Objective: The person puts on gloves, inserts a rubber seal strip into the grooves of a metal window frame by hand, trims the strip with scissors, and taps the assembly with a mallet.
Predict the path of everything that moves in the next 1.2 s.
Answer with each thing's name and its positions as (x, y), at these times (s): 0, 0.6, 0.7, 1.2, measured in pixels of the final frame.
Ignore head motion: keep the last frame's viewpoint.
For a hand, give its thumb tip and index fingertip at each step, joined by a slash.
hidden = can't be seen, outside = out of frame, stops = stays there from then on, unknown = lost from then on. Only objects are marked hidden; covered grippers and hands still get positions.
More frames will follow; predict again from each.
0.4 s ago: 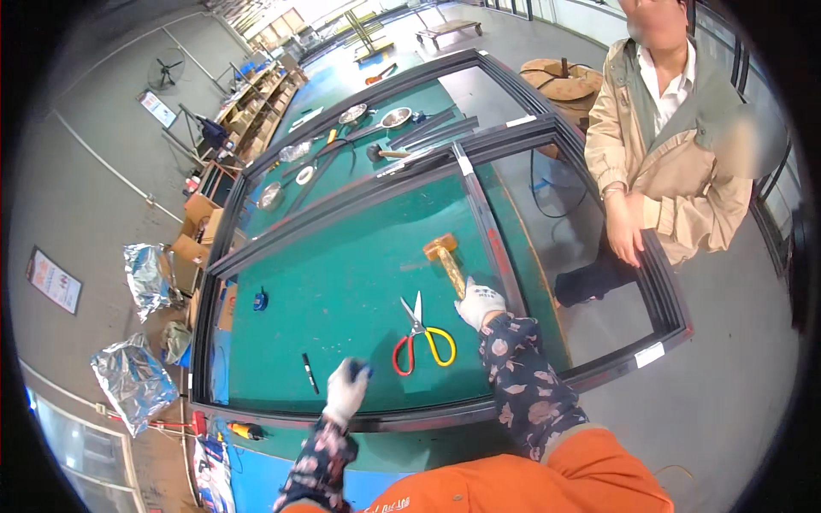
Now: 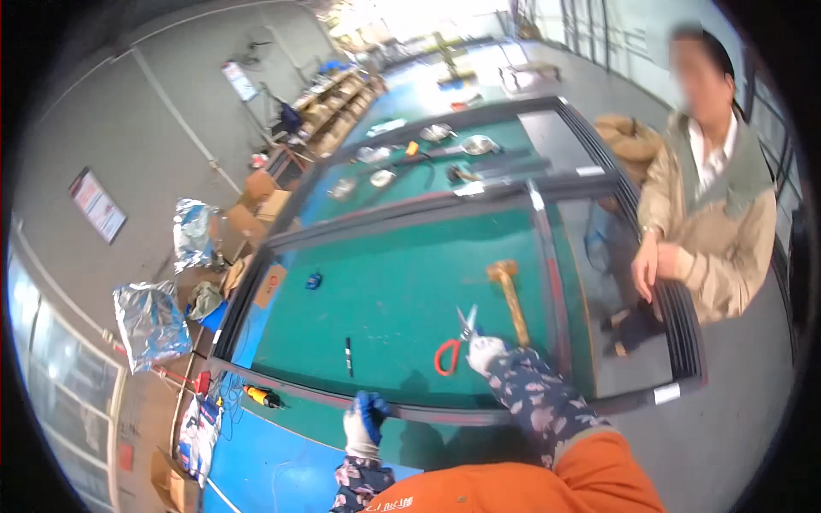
red and yellow handled scissors: (466, 340) (449, 368) (434, 393) (431, 411)
left hand: (363, 399)/(372, 401) (395, 360)/(401, 355) (397, 359)/(402, 354) (395, 355)/(404, 336)
right hand: (472, 352)/(477, 338) (457, 377)/(460, 355) (445, 402)/(446, 375) (428, 435)/(431, 397)

